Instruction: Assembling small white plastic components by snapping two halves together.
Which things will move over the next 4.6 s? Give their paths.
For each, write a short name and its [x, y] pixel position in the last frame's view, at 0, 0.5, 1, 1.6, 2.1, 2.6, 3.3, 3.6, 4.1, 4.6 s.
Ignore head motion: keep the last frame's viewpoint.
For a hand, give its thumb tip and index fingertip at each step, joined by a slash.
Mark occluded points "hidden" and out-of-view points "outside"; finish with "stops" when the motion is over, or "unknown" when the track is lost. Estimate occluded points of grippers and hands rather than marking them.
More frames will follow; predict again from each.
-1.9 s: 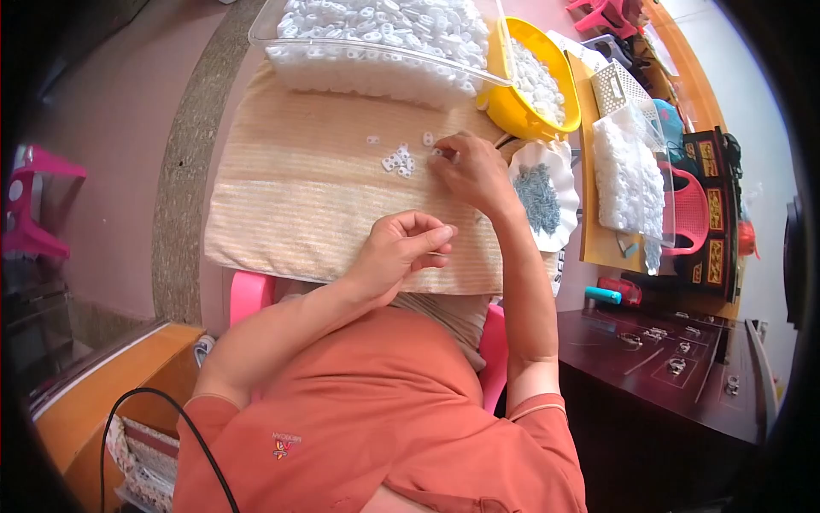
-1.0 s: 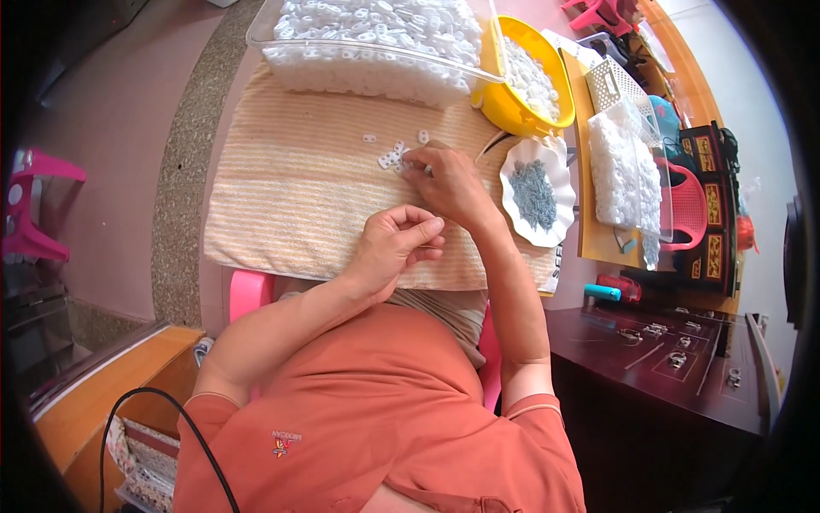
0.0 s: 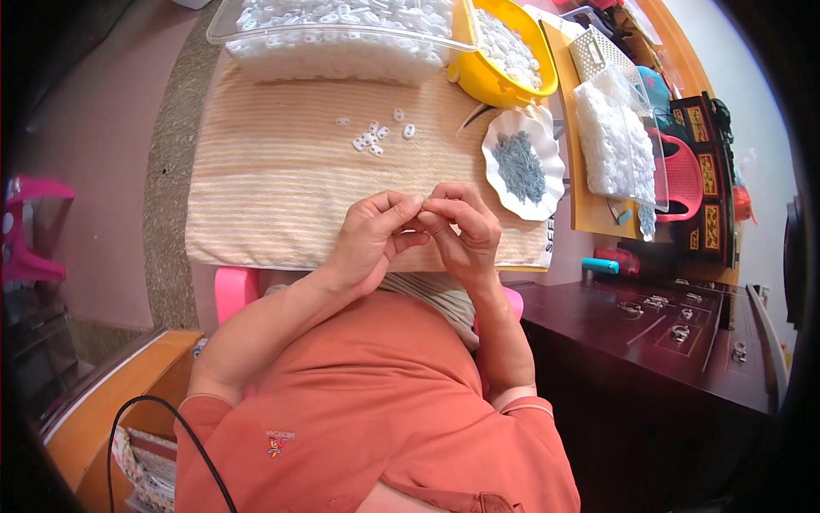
tiny metal spring: [458, 190] [458, 190] [459, 194] [448, 217] [437, 227] stops
left hand: [408, 197]/[416, 206] [413, 199]/[419, 194] [415, 201]/[421, 199] [428, 217]/[430, 211] [432, 224]/[432, 221] stops
right hand: [426, 214]/[427, 205] [484, 201]/[488, 192] [467, 195]/[466, 188] [454, 220]/[458, 216] [445, 232]/[450, 226] [442, 228]/[439, 239] [443, 225]/[433, 234] [442, 225]/[433, 231] [442, 227]/[434, 226] [442, 229]/[433, 221]

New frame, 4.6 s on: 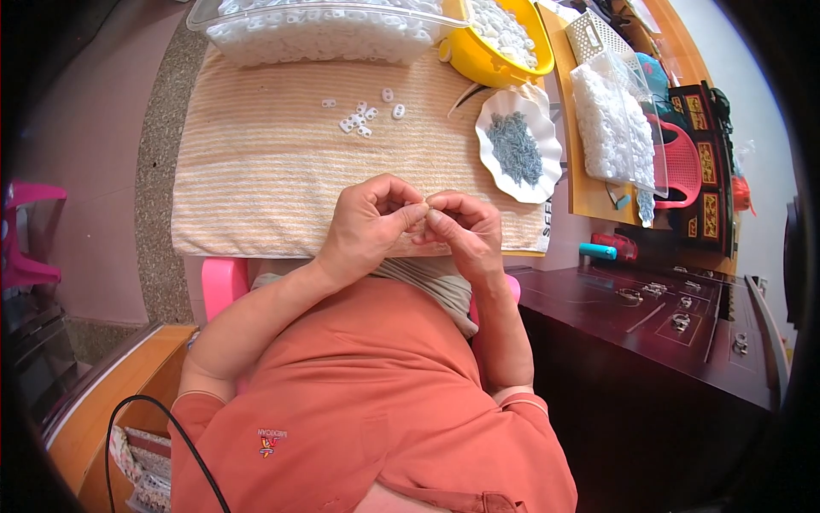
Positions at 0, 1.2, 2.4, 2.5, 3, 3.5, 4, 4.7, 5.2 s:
right hand: [434, 213]/[426, 204] [424, 212]/[418, 206] [429, 212]/[436, 205] [430, 212]/[436, 204] [436, 213]/[437, 205] [436, 219]/[442, 212] [433, 219]/[437, 211] [434, 220]/[436, 213] [434, 215]/[431, 216]

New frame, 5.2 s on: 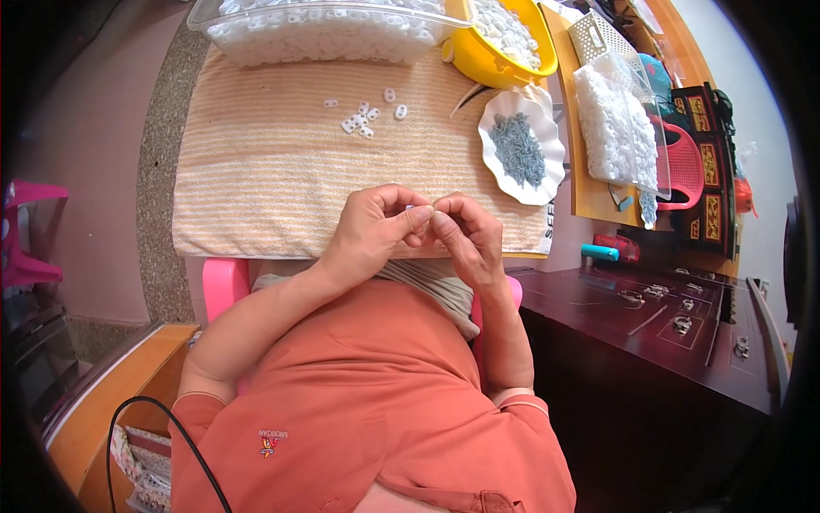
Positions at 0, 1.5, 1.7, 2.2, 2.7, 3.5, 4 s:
left hand: [428, 211]/[431, 210] [414, 197]/[414, 214] [420, 198]/[419, 215] [420, 200]/[425, 215] [418, 202]/[422, 217] [416, 212]/[415, 217] [426, 214]/[428, 210]

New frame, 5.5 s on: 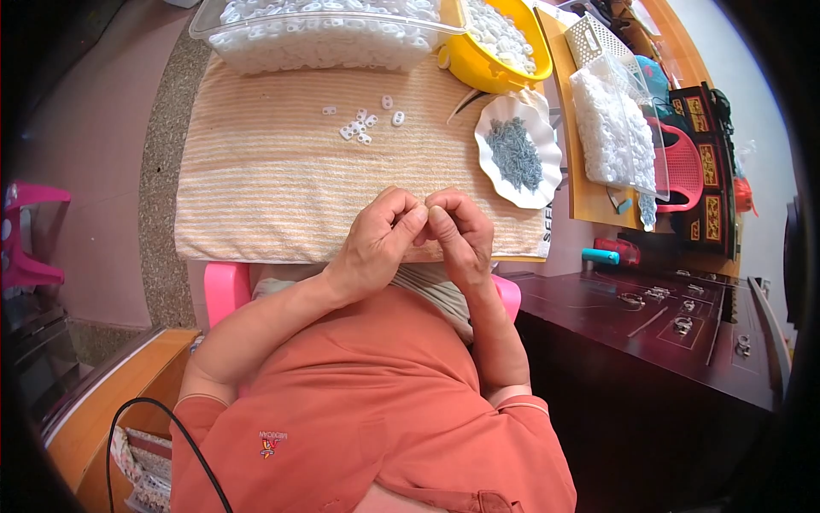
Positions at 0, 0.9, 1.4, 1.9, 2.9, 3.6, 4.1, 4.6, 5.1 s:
small white plastic insert: hidden hidden hidden [396, 215] hidden [426, 205] [424, 201] [431, 206] [428, 209]
left hand: [422, 213]/[418, 225] [422, 205]/[420, 216] [418, 202]/[423, 210] [385, 177]/[421, 186] [398, 190]/[422, 189] [421, 211]/[428, 209] [415, 203]/[419, 196] [420, 212]/[424, 202] [419, 212]/[424, 204]
right hand: [435, 210]/[429, 213] [436, 219]/[434, 202] [431, 214]/[433, 206] [410, 222]/[409, 216] [421, 214]/[423, 210] [430, 211]/[439, 206] [430, 213]/[435, 206] [448, 203]/[447, 196] [460, 195]/[458, 189]

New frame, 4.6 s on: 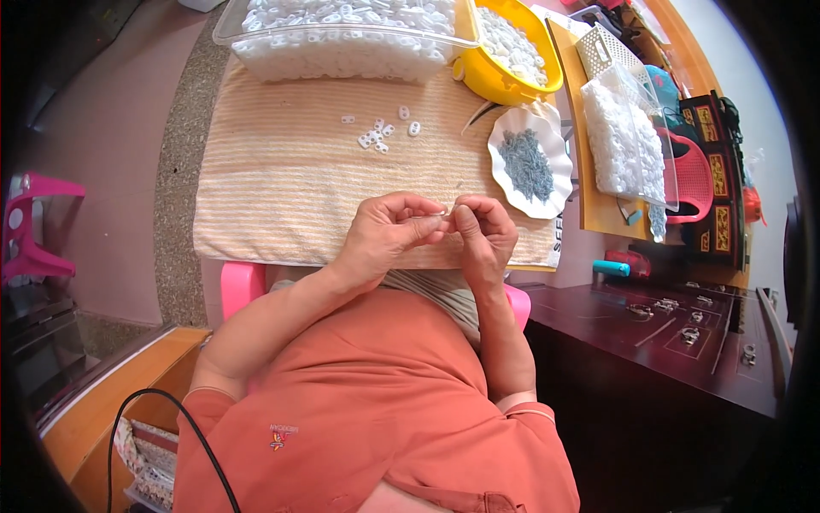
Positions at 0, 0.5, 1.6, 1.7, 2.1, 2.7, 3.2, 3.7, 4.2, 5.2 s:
tiny metal spring: [452, 209] hidden [440, 215] [440, 215] [441, 215] [440, 216] [441, 218] [442, 217] [440, 216] [436, 205]
right hand: [460, 210]/[460, 204] [472, 203]/[470, 197] [447, 216]/[444, 212] [448, 216]/[445, 211] [449, 214]/[445, 210] [446, 217]/[442, 213] [448, 219]/[444, 214] [450, 219]/[445, 212] [463, 210]/[461, 201] [416, 131]/[421, 121]

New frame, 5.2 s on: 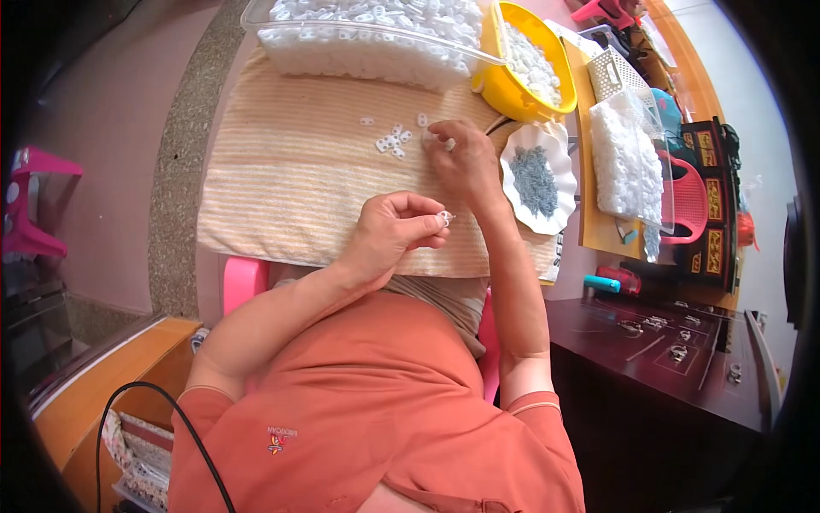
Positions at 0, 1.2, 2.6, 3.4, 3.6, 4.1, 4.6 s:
white oval plastic shell: [448, 144] [457, 216] [461, 222] stops
left hand: [440, 218]/[442, 211] [438, 216]/[441, 213] [438, 222]/[441, 216] [440, 224]/[442, 218] [442, 226]/[444, 220] [444, 229]/[446, 223] [447, 231]/[449, 227]
right hand: [433, 141]/[438, 131] [458, 224]/[453, 202] [457, 232]/[456, 208] [456, 235]/[453, 210] stops

